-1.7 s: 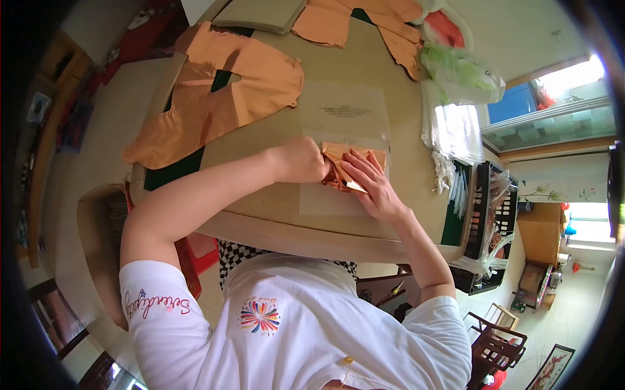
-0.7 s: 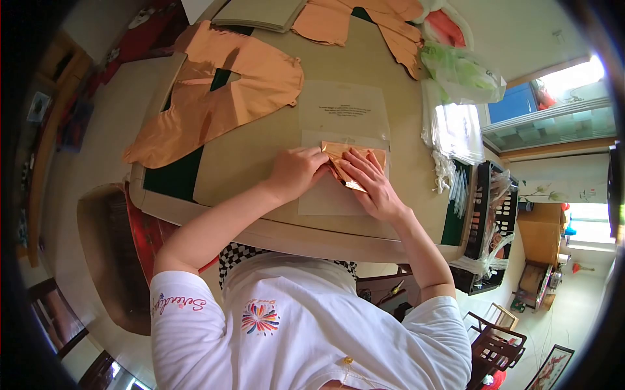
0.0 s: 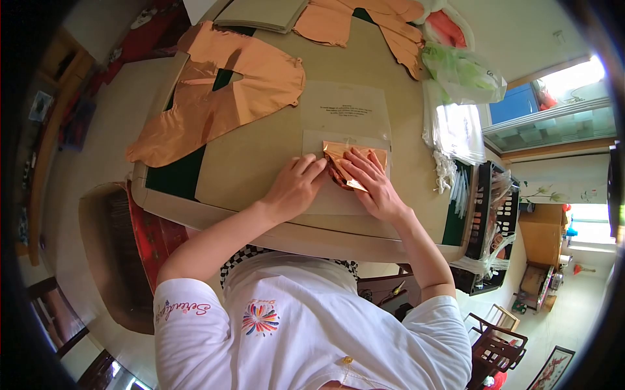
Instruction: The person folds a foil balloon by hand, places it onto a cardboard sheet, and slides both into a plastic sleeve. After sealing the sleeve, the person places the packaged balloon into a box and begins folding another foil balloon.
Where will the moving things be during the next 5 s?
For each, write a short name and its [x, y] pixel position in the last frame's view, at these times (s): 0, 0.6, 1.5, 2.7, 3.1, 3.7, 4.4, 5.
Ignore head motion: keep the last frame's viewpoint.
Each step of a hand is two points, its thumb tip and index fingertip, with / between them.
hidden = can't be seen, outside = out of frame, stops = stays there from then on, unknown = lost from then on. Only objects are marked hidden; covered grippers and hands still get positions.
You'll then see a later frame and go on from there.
folded rose-gold foil balloon: [350, 162] [349, 162] [348, 169] [352, 169] [359, 173] [348, 173] [352, 176] [357, 176]
left hand: [319, 184]/[322, 173] [317, 185]/[326, 173] [313, 193]/[327, 175] [333, 198]/[333, 174] stops

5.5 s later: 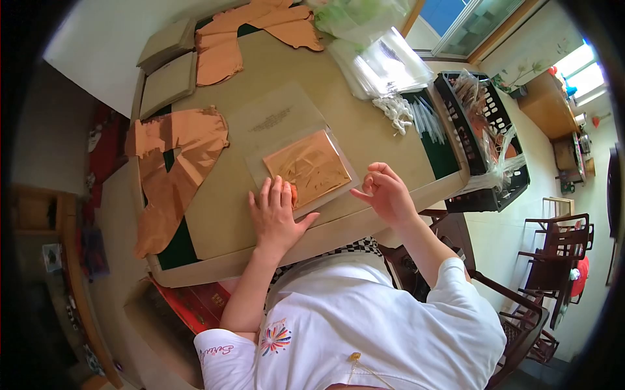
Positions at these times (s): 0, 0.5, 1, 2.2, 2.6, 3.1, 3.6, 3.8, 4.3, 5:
folded rose-gold foil balloon: [307, 169] [300, 166] [284, 150] [277, 154] [285, 165] [277, 162] [285, 150] [288, 153] [284, 142] [291, 143]
cardboard backing sheet: [257, 169] [257, 169] [258, 157] [288, 150] [279, 167] [261, 165] [251, 163] [252, 168] [249, 158] [252, 159]
clear plastic sleeve with printed text: [273, 119] [273, 119] [273, 119] [273, 119] [273, 119] [273, 119] [273, 119] [273, 119] [285, 145] [289, 148]
left hand: [312, 212]/[288, 184] [304, 208]/[284, 182] [272, 161]/[265, 149] [257, 137]/[235, 130] [246, 157]/[235, 146] [270, 158]/[268, 150] [308, 163]/[309, 152] [311, 167]/[318, 160] [313, 174]/[322, 170] [320, 208]/[315, 185]
right hand: [373, 175]/[370, 167] [329, 204]/[309, 186] [315, 167]/[297, 155] [319, 161]/[311, 159] [310, 176]/[302, 172] [309, 182]/[295, 175] [312, 181]/[291, 161] [313, 189]/[303, 169] [305, 175]/[304, 163] [295, 107]/[293, 102]

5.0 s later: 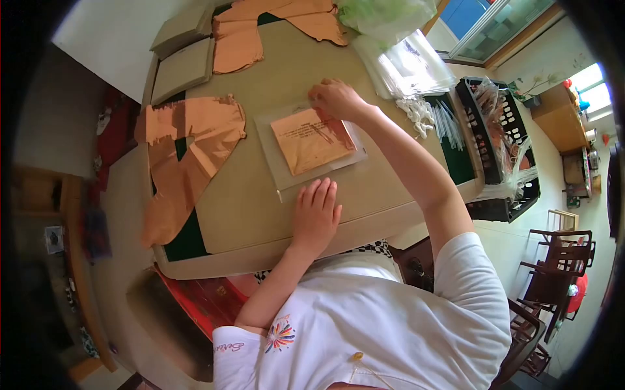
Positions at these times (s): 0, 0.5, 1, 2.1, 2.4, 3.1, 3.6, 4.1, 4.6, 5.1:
thin clear plastic straw: hidden hidden hidden hidden [444, 130] [372, 168] [350, 147] [342, 137] [345, 136] [348, 136]
left hand: [337, 208]/[335, 185] [338, 208]/[335, 182] [336, 209]/[334, 186] [321, 192]/[322, 174] [318, 190]/[322, 173] [319, 190]/[324, 173] [322, 186]/[324, 169] [330, 155]/[332, 131] [341, 156]/[338, 138] [366, 175]/[363, 173]
right hand: [317, 102]/[315, 97] [315, 100]/[314, 98] [313, 109]/[313, 99] [439, 133]/[443, 136] [442, 133]/[445, 136] [387, 180]/[390, 179] [365, 171]/[367, 166] [365, 178]/[355, 163] [364, 154]/[367, 157] [366, 157]/[367, 161]

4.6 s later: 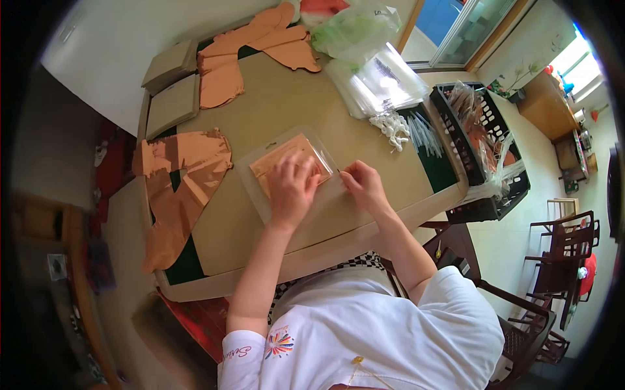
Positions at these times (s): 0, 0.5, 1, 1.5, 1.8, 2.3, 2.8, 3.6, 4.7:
folded rose-gold foil balloon: [288, 167] [289, 170] [288, 169] [290, 167] [295, 165] [292, 170] [290, 175] [295, 174] [303, 176]
thin clear plastic straw: [320, 159] [323, 158] [323, 156] [325, 152] [330, 154] [329, 153] [326, 157] [330, 162] [334, 160]
thin adhesive backing strip: hidden hidden hidden [343, 179] [322, 193] hidden hidden hidden hidden
left hand: [318, 178]/[313, 161] [343, 193]/[339, 191] [342, 194]/[340, 191] [345, 193]/[341, 191] [309, 199]/[307, 200] [116, 229]/[121, 229] [181, 219]/[180, 210] [274, 217]/[270, 217] [270, 210]/[268, 203]
right hand: [341, 173]/[345, 175] [342, 176]/[344, 179] [344, 176]/[346, 178] [345, 178]/[346, 180] [353, 174]/[353, 177] [350, 176]/[352, 178] [355, 191]/[346, 185] [345, 188]/[348, 187] [350, 202]/[346, 180]

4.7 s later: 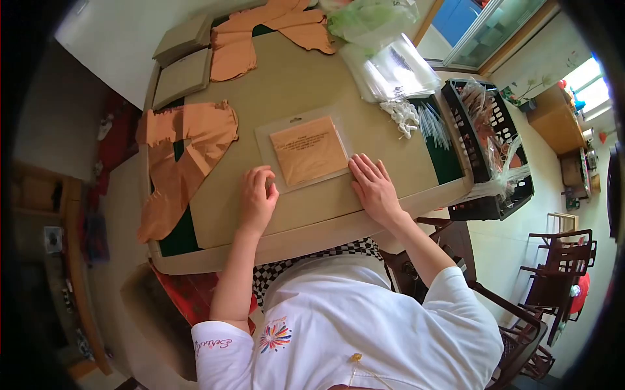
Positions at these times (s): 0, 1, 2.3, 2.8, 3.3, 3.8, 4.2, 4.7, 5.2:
folded rose-gold foil balloon: [310, 151] [275, 195] [174, 323] hidden hidden hidden hidden hidden hidden
cardboard backing sheet: [269, 159] [245, 222] [165, 304] [181, 310] hidden hidden hidden hidden hidden
clear plastic sleeve with printed text: [306, 151] [275, 194] [174, 319] [181, 310] hidden hidden hidden hidden hidden
rose-gold letter A foil balloon: [189, 158] [189, 158] [189, 158] [189, 158] [189, 158] [189, 158] [189, 158] [187, 156] [117, 207]
left hand: [272, 185]/[270, 177] [264, 178]/[256, 183] [158, 316]/[158, 311] [168, 316]/[172, 309] [183, 319]/[183, 314] [152, 243]/[150, 238] [225, 151]/[222, 149] [182, 136]/[182, 138] [67, 227]/[69, 225]
right hand: [354, 183]/[352, 161] [372, 173]/[369, 165] [364, 170]/[359, 162] [365, 170]/[359, 161] [362, 173]/[354, 163] [326, 160]/[315, 154] [255, 131]/[245, 126] [228, 138]/[220, 130] [228, 139]/[221, 131]

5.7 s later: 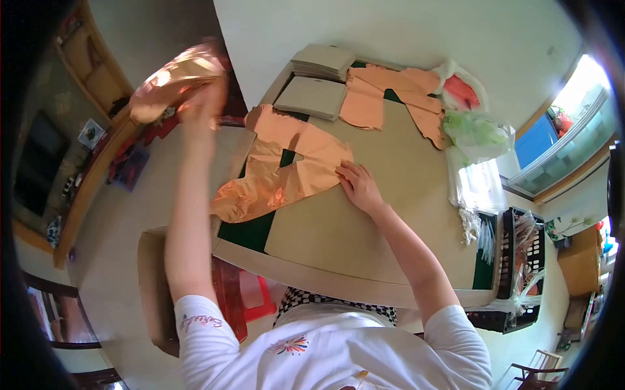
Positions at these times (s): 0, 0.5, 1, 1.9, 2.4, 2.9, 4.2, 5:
rose-gold letter A foil balloon: [179, 80] [376, 186] [370, 195] [371, 206] stops
left hand: [212, 93]/[215, 89] [382, 259]/[384, 255] [372, 257]/[375, 251] [219, 177]/[215, 176] [194, 140]/[194, 138] [209, 151]/[205, 140] [355, 225]/[362, 207] [355, 224]/[363, 204]
right hand: [344, 177]/[341, 167] [435, 191]/[433, 184] [407, 217]/[421, 193] [407, 214]/[407, 199] [407, 215]/[406, 199] [406, 216]/[408, 202] [482, 228]/[478, 219] [485, 204]/[484, 199]

